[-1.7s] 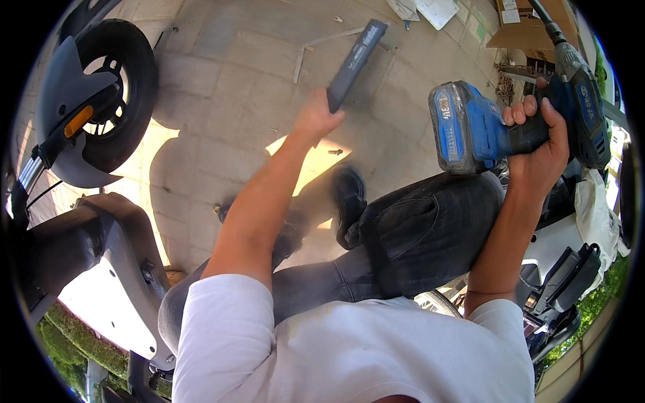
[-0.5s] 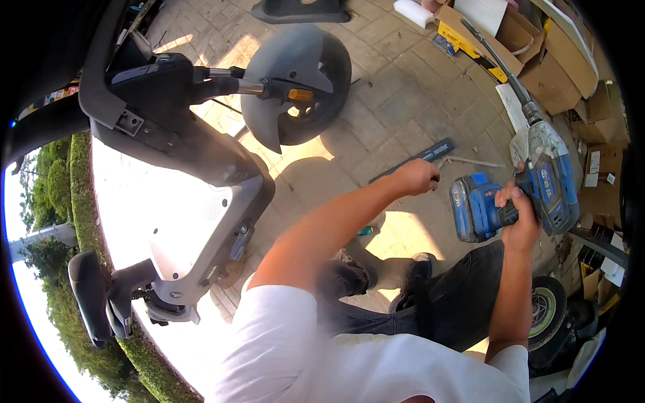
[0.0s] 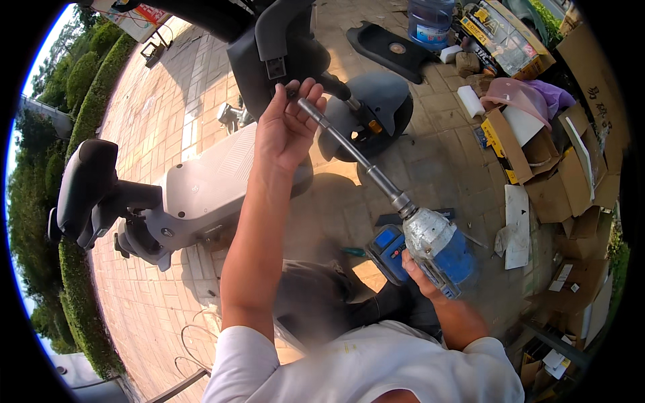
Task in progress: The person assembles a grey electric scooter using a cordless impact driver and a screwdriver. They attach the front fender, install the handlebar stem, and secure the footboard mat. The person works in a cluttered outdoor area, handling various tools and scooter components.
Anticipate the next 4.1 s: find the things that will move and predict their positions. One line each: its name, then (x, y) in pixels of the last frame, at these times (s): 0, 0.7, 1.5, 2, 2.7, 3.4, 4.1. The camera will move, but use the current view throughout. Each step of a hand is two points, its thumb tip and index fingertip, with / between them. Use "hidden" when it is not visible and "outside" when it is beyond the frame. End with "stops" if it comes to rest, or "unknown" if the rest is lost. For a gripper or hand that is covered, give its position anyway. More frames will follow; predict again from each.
blue cordless impact driver: (428, 247) (400, 255) (369, 236) (361, 237) (356, 237) (375, 260) (383, 218)
left hand: (280, 88)/(301, 85) (278, 85)/(295, 85) (248, 67)/(261, 74) (225, 2)/(219, 0) stops
right hand: (409, 260)/(412, 254) (403, 246)/(389, 235) (372, 236)/(359, 221) (353, 252)/(355, 224) (364, 229)/(348, 220) (369, 250)/(363, 228) (358, 237)/(358, 222)

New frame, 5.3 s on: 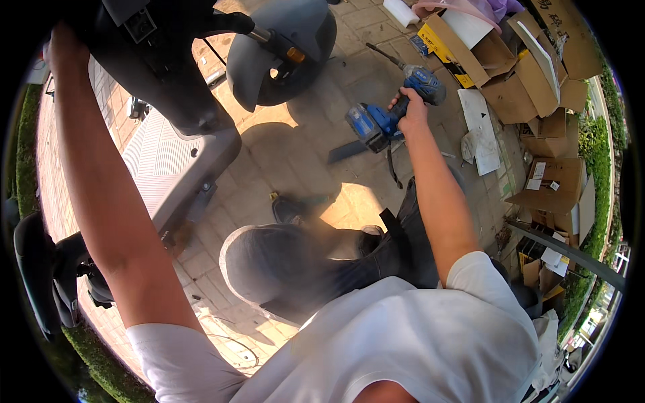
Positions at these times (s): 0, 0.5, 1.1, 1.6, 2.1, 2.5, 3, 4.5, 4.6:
blue cordless impact driver: (405, 99) (368, 106) stops
dark grey ninebot trim strip: (361, 146) (371, 147) (335, 126) (216, 47) (207, 45) (205, 47) (213, 45) (202, 51) (203, 50)
right hand: (404, 88)/(403, 91) (375, 133)/(388, 141) (326, 135)/(334, 125) (212, 105)/(221, 62) (189, 98)/(204, 52) (191, 98)/(205, 52) (176, 78)/(200, 29) (149, 28)/outside (150, 28)/outside

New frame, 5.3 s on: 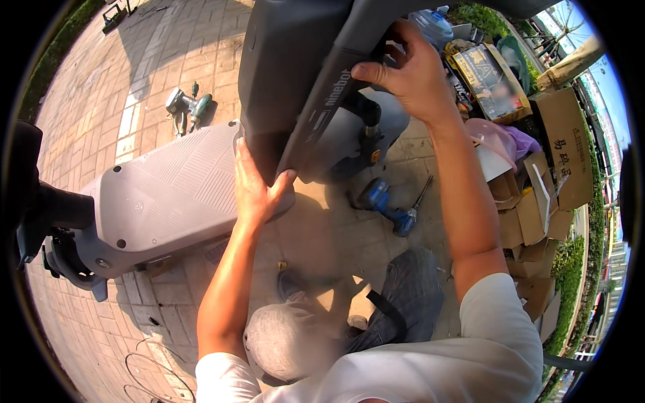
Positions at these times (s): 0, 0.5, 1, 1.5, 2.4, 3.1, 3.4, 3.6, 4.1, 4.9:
dark grey ninebot trim strip: (319, 113) (318, 114) (322, 115) (315, 107) hidden (318, 112) (314, 112) (314, 112) (267, 96) (227, 89)
green-handled screwdriver: (323, 280) (323, 280) (323, 280) (323, 280) (323, 280) (323, 280) (323, 280) (323, 280) (348, 256) (386, 218)
left hand: (291, 173)/(242, 140) (287, 170)/(241, 139) (290, 171)/(245, 139) (282, 170)/(241, 139) (278, 168)/(239, 139) (272, 182)/(242, 144) (276, 185)/(241, 145) (281, 180)/(240, 142) (265, 177)/(232, 145) (261, 168)/(230, 139)
right hand: (355, 71)/(370, 25) (331, 86)/(377, 17) (322, 268)/(360, 246) (300, 243)/(320, 234) (260, 50)/(274, 30) (289, 209)/(297, 198) (321, 249)/(329, 243) (358, 214)/(362, 214) (284, 191)/(283, 188) (363, 218)/(360, 223)

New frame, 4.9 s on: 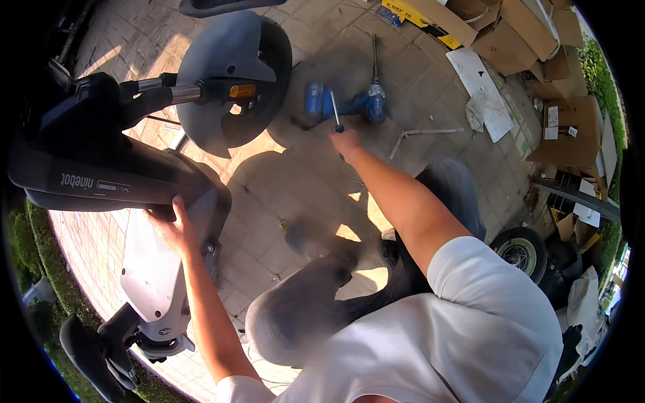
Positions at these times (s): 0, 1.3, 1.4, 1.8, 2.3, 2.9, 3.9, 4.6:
blue cordless impact driver: (353, 104) hidden hidden hidden hidden hidden (65, 160) (71, 146)
green-handled screwdriver: (338, 123) hidden hidden hidden hidden hidden (129, 108) (120, 108)
small dark bolt: hidden hidden hidden hidden hidden hidden (184, 90) (223, 88)

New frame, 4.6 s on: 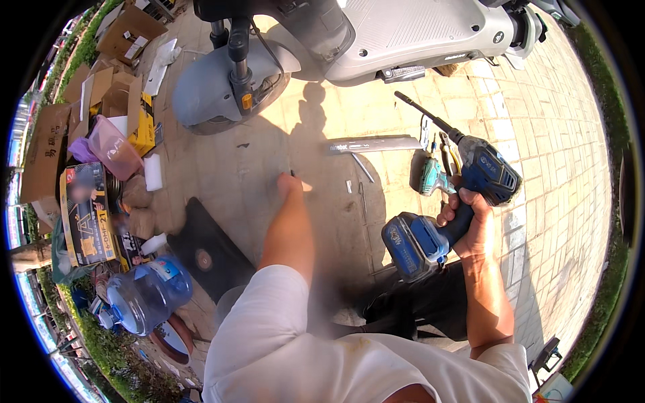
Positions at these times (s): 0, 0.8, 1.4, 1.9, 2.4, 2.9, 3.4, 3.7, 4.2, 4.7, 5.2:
blue cordless impact driver: (474, 186) (469, 203) (453, 208) (413, 195) (353, 202) (343, 201) (424, 250) (443, 256) (421, 265) (421, 266) (376, 224)
green-handled screwdriver: (404, 251) (416, 275) stops
small dark bolt: (292, 173) (334, 17) outside outside hidden hidden hidden (291, 207) (284, 165) (270, 45) outside
left hand: (298, 175)/(288, 178) (319, 20)/(327, 18) outside outside outside (219, 18)/(210, 17) (275, 165)/(273, 166) (296, 210)/(288, 204) (297, 146)/(299, 146) (255, 41)/(275, 45) (271, 3)/outside
right hand: (465, 193)/(456, 181) (436, 219)/(440, 203) (415, 227)/(424, 202) (385, 191)/(387, 166) (334, 218)/(359, 167) (309, 218)/(322, 185) (381, 257)/(385, 246) (414, 264)/(412, 258) (404, 268)/(407, 255) (398, 267)/(405, 248) (353, 222)/(359, 202)

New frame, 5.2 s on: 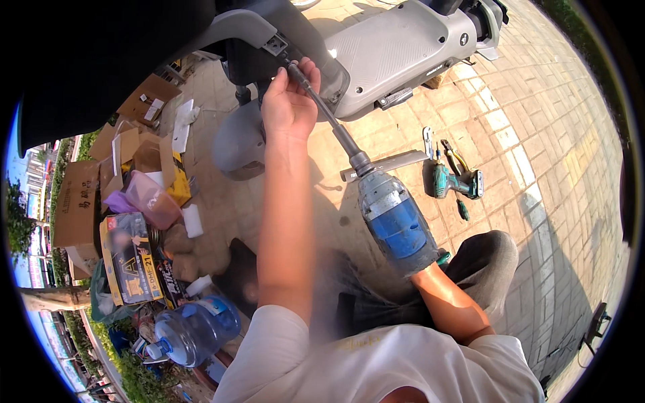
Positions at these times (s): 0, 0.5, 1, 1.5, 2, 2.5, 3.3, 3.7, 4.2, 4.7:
blue cordless impact driver: (395, 220) (380, 206) (369, 200) (365, 198) (368, 190) (384, 192) (394, 178) (387, 181) (373, 185) (491, 155)
left hand: (282, 70)/(295, 64) (279, 62)/(286, 51) (275, 63)/(291, 57) (275, 62)/(292, 55) (277, 61)/(295, 53) (280, 63)/(300, 53) (279, 53)/(295, 50) (179, 54)/(180, 51) (186, 25)/(188, 21) (182, 51)/(188, 52)
right hand: (377, 222)/(379, 206) (355, 204)/(356, 185) (339, 204)/(340, 180) (352, 205)/(359, 176) (369, 195)/(374, 162) (385, 197)/(390, 165) (366, 196)/(368, 182) (357, 202)/(360, 182) (346, 199)/(350, 171) (482, 184)/(486, 164)

